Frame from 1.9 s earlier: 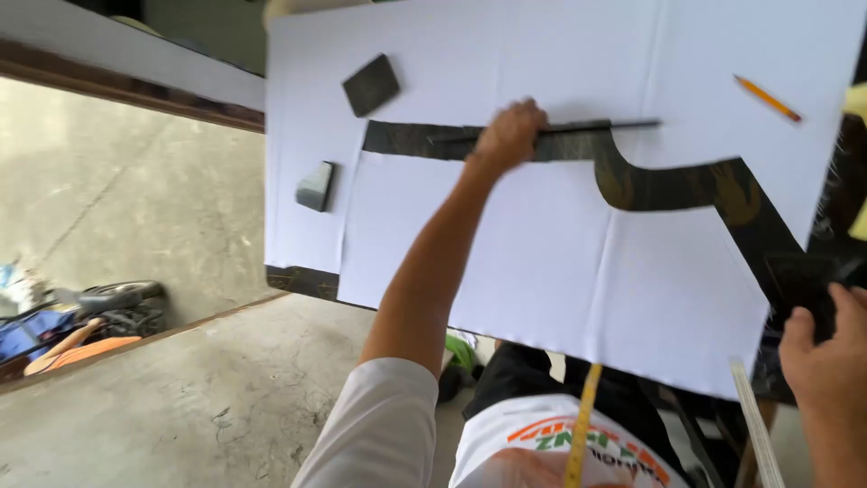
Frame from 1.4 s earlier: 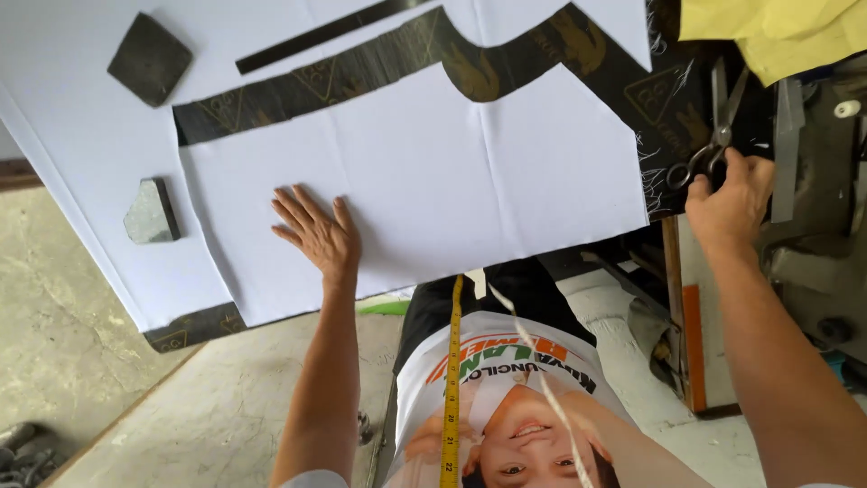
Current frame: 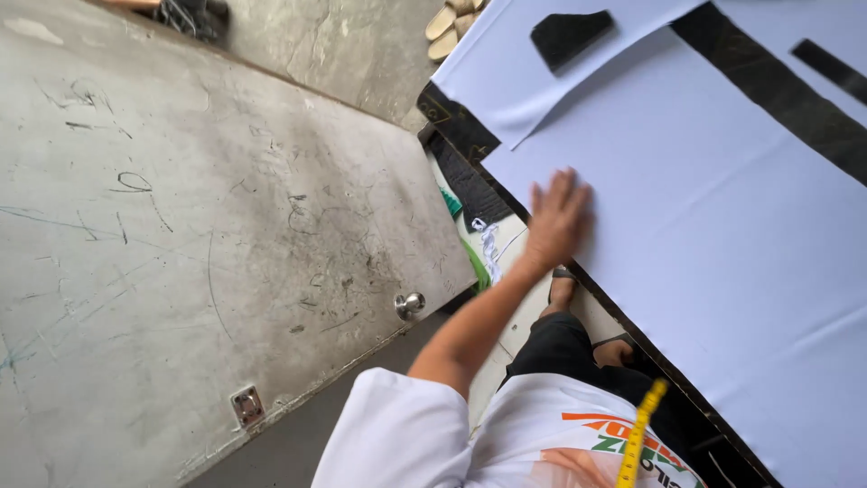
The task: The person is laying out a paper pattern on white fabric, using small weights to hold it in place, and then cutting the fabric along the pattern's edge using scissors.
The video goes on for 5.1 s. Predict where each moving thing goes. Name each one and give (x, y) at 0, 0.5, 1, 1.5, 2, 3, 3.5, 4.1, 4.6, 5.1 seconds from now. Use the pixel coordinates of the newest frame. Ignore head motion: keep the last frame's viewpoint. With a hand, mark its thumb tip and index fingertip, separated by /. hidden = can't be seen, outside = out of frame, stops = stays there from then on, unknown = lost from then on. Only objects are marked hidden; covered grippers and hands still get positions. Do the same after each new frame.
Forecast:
white cut garment panel: (704, 230) (697, 236) (745, 233) (802, 355) stops
left hand: (589, 218)/(589, 191) (502, 157)/(483, 133) (705, 310)/(726, 280) (799, 436)/(824, 406) (791, 455)/(774, 389) (799, 471)/(768, 393) stops

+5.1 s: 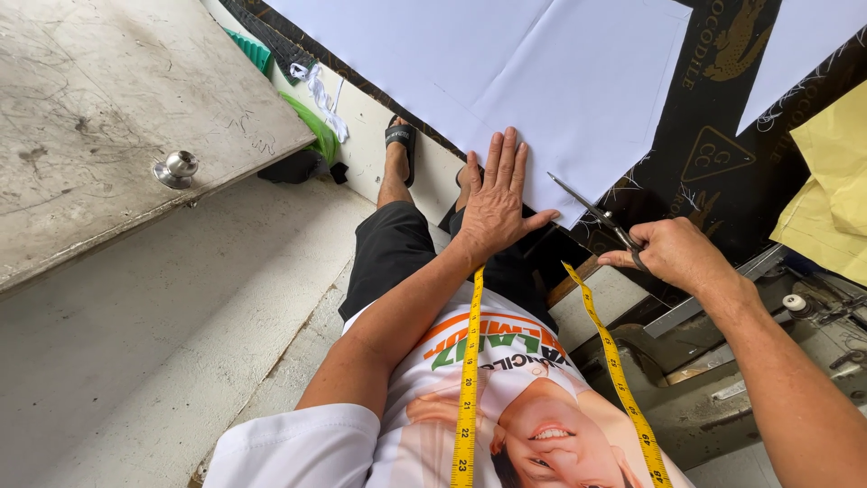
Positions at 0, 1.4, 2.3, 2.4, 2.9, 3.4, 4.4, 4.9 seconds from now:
metal tailor's scissors: (606, 218) (606, 172) (649, 170) (653, 168) (663, 160) (684, 151) (708, 149) (713, 146)
left hand: (559, 213)/(523, 143) (579, 139)/(630, 119) (575, 141)/(623, 123) (575, 141)/(624, 122) (572, 139)/(619, 122) stops
right hand: (604, 258)/(654, 259) (471, 200)/(462, 235) (490, 173)/(468, 204) (491, 169)/(467, 199) (505, 151)/(476, 180) (527, 135)/(490, 159) (556, 120)/(518, 141) (558, 116)/(521, 144)

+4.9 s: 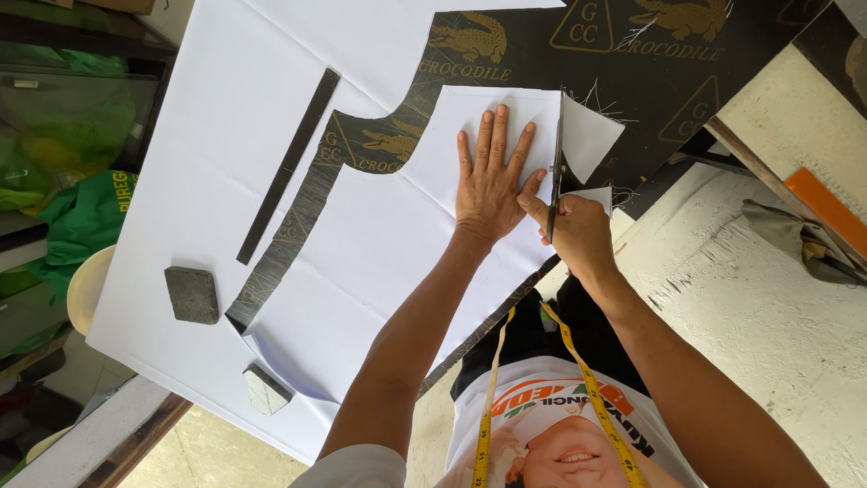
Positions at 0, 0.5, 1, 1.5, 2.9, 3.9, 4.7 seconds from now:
metal tailor's scissors: (557, 171) (561, 167) (674, 248) (694, 72) outside stops
white cut garment panel: (386, 253) (386, 253) (386, 253) (411, 294) (395, 319) (411, 301) (457, 260)
small white fabric scrap: (591, 136) (591, 136) (659, 174) (646, 188) stops
left hand: (545, 171)/(533, 123) (544, 172)/(532, 123) (546, 175)/(534, 125) (590, 230)/(574, 212) (438, 365)/(410, 354) (371, 388)/(357, 397) (463, 270)/(439, 250)
right hand: (522, 196)/(544, 227) (525, 196)/(544, 224) (641, 260)/(629, 293) (678, 143)/(735, 149) (568, 258)/(550, 234) (590, 196)/(619, 143) (579, 192)/(581, 157)

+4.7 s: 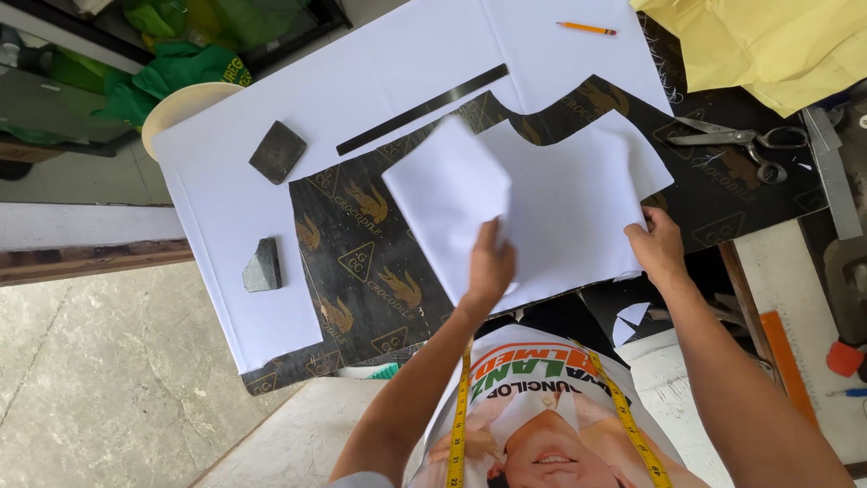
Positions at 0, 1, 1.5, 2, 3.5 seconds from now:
dark angular stone weight: (263, 266) (263, 266) (263, 266) (261, 263) (622, 87)
white cut garment panel: (535, 210) (682, 164) hidden hidden (820, 149)
left hand: (509, 246)/(500, 221) (593, 224)/(587, 198) (450, 271)/(436, 262) (290, 262)/(247, 263) (305, 168)/(269, 136)
right hand: (627, 229)/(636, 212) (710, 166)/(713, 178) unknown

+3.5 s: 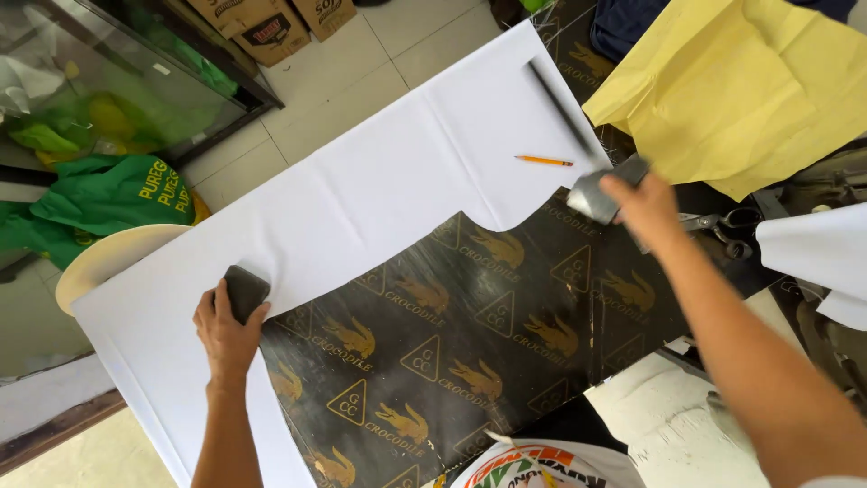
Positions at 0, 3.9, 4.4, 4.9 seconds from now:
large white fabric sheet: (345, 203) (399, 337) (365, 338) (372, 358)
left hand: (270, 303)/(221, 278) outside/(239, 474) outside (94, 423)/(69, 400)

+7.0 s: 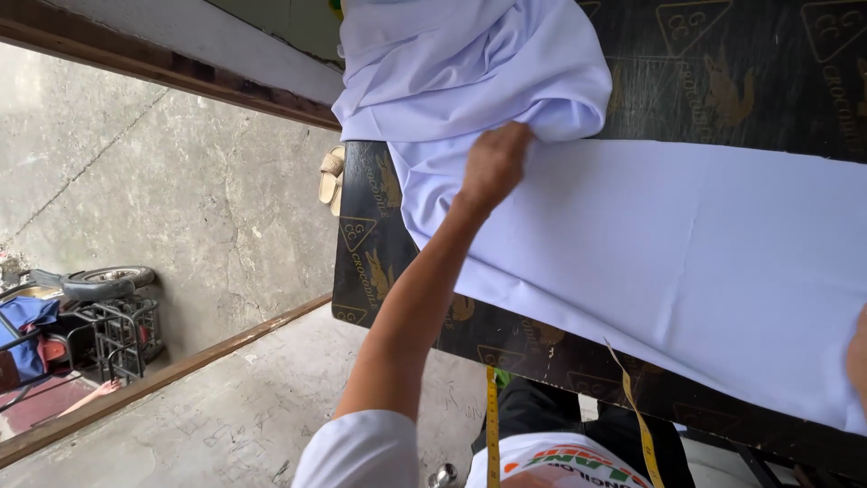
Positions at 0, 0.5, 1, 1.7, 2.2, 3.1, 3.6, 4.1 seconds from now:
dark rectangular weight: hidden hidden hidden outside outside (808, 302) (542, 321) (536, 318)
large white fabric sheet: (623, 230) (593, 232) (602, 249) (595, 244) (625, 251) stops
left hand: (516, 143)/(512, 135) (424, 252)/(445, 233) (454, 294)/(455, 276) (526, 285)/(514, 251) outside (766, 339)/(804, 278) (530, 344)/(538, 316) (467, 302)/(452, 269)

